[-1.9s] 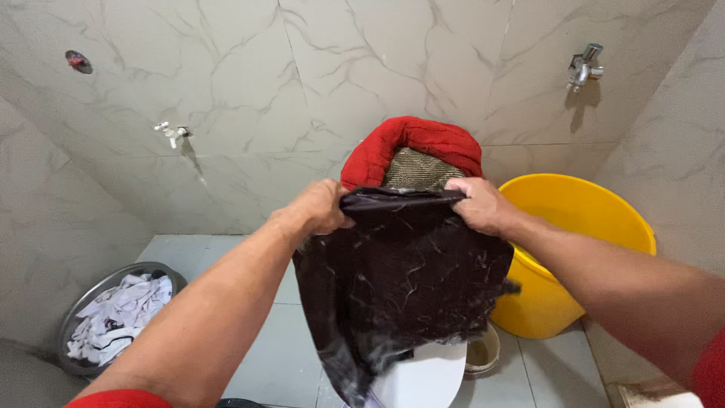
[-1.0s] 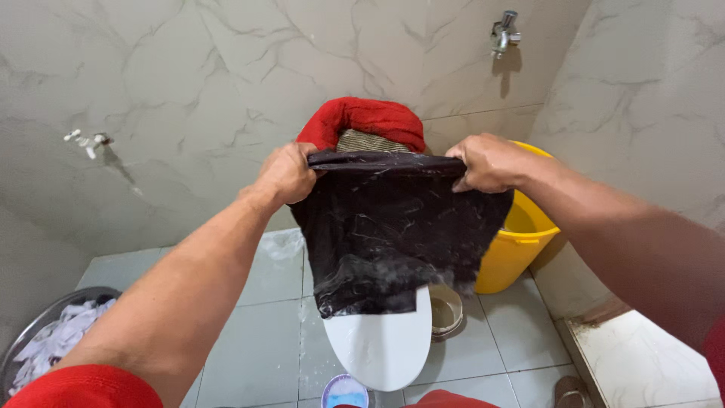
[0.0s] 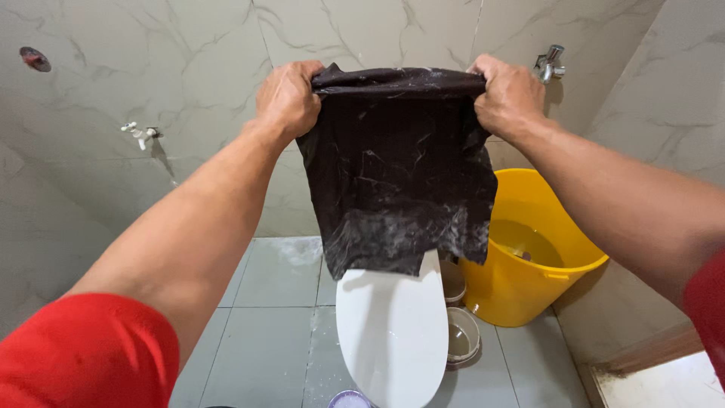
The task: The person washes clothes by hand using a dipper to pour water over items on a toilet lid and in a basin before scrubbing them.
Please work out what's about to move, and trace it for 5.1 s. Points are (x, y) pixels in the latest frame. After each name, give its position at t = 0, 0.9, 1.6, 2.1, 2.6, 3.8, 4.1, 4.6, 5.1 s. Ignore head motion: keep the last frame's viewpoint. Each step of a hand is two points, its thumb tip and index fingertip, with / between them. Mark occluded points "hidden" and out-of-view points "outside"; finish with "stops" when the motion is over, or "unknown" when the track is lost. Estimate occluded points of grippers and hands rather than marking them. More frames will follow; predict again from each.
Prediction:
dark brown garment: (399, 170) (391, 310) (387, 305) (377, 301) (378, 306) (383, 311) (385, 270) stops
left hand: (312, 94)/(324, 83) (347, 361)/(346, 348) (331, 279)/(313, 265) (341, 328)/(329, 335) (330, 341)/(320, 336) (334, 352)/(324, 347) (380, 315)/(374, 308) (489, 238)/(483, 226) (513, 175)/(506, 164)
right hand: (482, 93)/(470, 84) (466, 348)/(457, 327) (442, 277)/(444, 262) (418, 327)/(426, 307) (427, 359)/(435, 358) (458, 353)/(465, 353) (494, 332)/(501, 330) (575, 244)/(575, 235) (577, 180)/(574, 174)

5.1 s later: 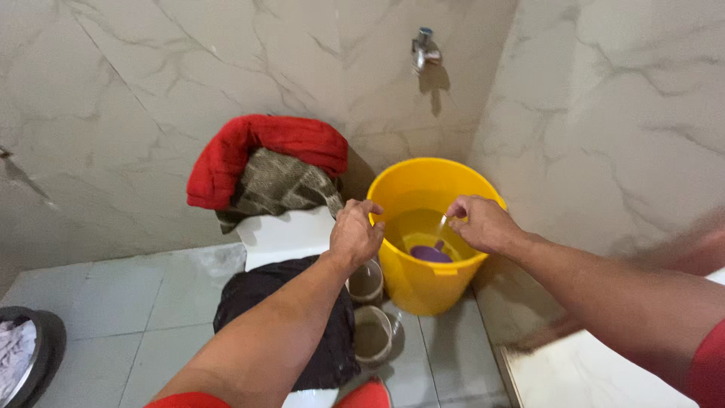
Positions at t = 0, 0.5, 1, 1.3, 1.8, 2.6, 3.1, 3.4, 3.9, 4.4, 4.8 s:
large purple water dipper: (431, 254) (431, 254) (431, 254) (431, 254) (445, 263) (445, 241) (423, 244) (409, 202) (345, 181) (281, 217) (283, 251)
left hand: (381, 227)/(378, 211) (332, 186)/(329, 175) (337, 178)/(331, 171) (371, 200)/(368, 193) (396, 226)/(396, 218) (389, 239)/(389, 232) (351, 268)/(352, 262) (324, 284)/(322, 277) (234, 320)/(228, 311) (179, 318)/(175, 307) (228, 313)/(224, 304)
right hand: (454, 225)/(455, 215) (419, 182)/(420, 176) (422, 170)/(420, 165) (434, 186)/(432, 183) (449, 254)/(443, 242) (452, 263)/(458, 261) (429, 251)/(440, 258) (420, 216)/(433, 226) (367, 196)/(382, 202) (307, 232)/(322, 237) (304, 273)/(315, 277)

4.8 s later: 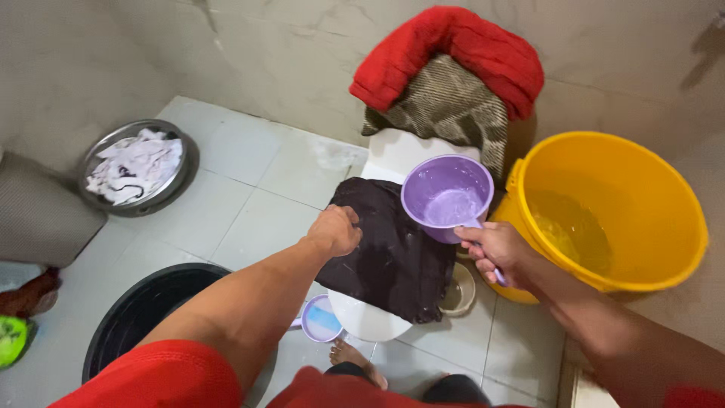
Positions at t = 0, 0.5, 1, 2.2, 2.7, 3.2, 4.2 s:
dark brown garment: (387, 252) (387, 252) (377, 241) (371, 240) (372, 245) (379, 291) (357, 255)
large purple water dipper: (447, 197) (444, 222) (452, 260) (422, 259) (410, 256) (382, 256) (381, 240)
left hand: (357, 232)/(353, 220) (387, 263)/(378, 241) (418, 270)/(412, 241) (375, 255)/(359, 236) (379, 277)/(365, 250) (364, 276)/(345, 255) (324, 212)/(348, 229)
right hand: (459, 232)/(470, 242) (457, 260)/(475, 281) (460, 294)/(465, 307) (434, 293)/(441, 303) (425, 290)/(435, 295) (398, 291)/(412, 294) (400, 272)/(412, 286)

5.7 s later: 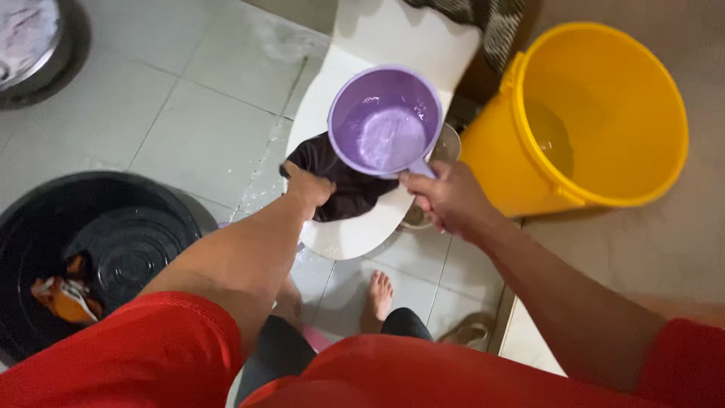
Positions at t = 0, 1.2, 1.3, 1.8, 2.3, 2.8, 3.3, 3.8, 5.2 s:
dark brown garment: (346, 184) (342, 145) stops
large purple water dipper: (385, 121) (85, 211) (64, 226) (39, 250) (16, 269) outside (18, 284) (24, 275) outside
orange, black and white cloth: (66, 297) (66, 297) (66, 297) (66, 297) (66, 297) (56, 310) (149, 315) (154, 306) (51, 291)
black plastic basin: (100, 270) (100, 270) outside outside (6, 320) stops
left hand: (332, 183)/(308, 179) (146, 295)/(130, 295) (144, 302)/(111, 298) (134, 286)/(136, 285) (98, 308)/(97, 309) (37, 331)/outside (73, 312)/(78, 318) (101, 318)/(89, 333) outside/(3, 292)
right hand: (404, 176)/(412, 191) (132, 243)/(147, 245) (112, 251)/(123, 248) (89, 267)/(105, 263) (56, 288)/(72, 278) (33, 301)/(48, 298) (56, 299)/(70, 295) (63, 292)/(75, 290) outside

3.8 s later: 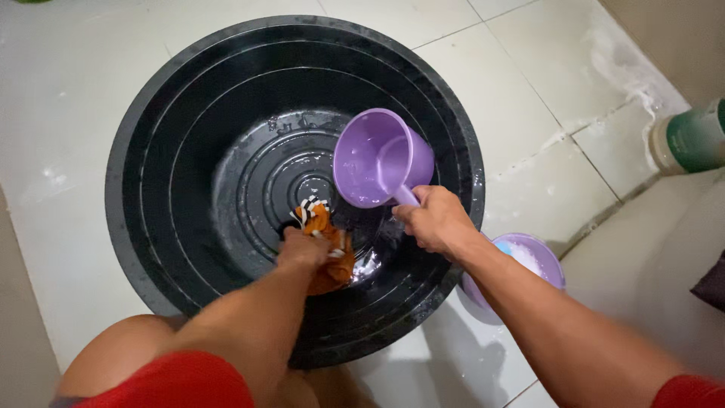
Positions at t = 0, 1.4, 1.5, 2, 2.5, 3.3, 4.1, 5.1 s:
dark brown garment: (711, 283) (711, 283) (711, 283) (711, 283) (711, 283) (669, 252) (405, 172) (348, 174)
large purple water dipper: (381, 158) (342, 57) (352, 53) (475, 83) outside outside outside hidden
orange, black and white cloth: (324, 244) (313, 171) (311, 168) (267, 153) (267, 153) (267, 153) hidden hidden
left hand: (324, 236)/(293, 236) (291, 143)/(313, 145) (290, 140)/(314, 138) (335, 167)/(328, 167) outside/(686, 146) outside outside unknown
right hand: (397, 211)/(404, 218) (380, 157)/(385, 141) (390, 151)/(393, 128) (445, 180)/(464, 166) outside outside outside unknown

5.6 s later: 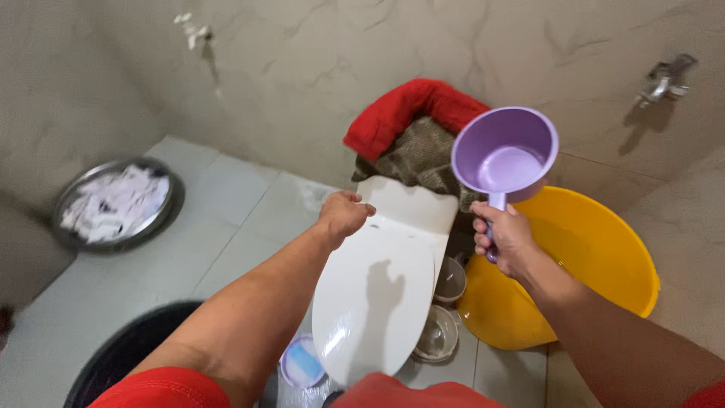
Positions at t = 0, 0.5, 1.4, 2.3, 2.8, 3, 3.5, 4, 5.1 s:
large purple water dipper: (505, 154) (569, 141) (570, 126) (569, 91) (441, 122) (365, 164) (232, 234) (257, 236) (547, 152)
red towel: (413, 104) (413, 104) (435, 125) (429, 117) (311, 178) (257, 236) (147, 340) (199, 347) (199, 347)
left hand: (375, 209)/(359, 198) (445, 127)/(435, 142) (457, 77)/(442, 109) (435, 79)/(443, 82) (284, 168)/(299, 156) (223, 239)/(241, 226) (78, 379)/(117, 348) (168, 386)/(184, 378) (436, 179)/(437, 183)
right hand: (476, 205)/(477, 208) (525, 167)/(519, 176) (542, 149)/(536, 159) (528, 120)/(520, 130) (404, 165)/(407, 171) (341, 210)/(344, 212) (231, 285)/(240, 287) (252, 279)/(262, 281) (510, 177)/(507, 184)

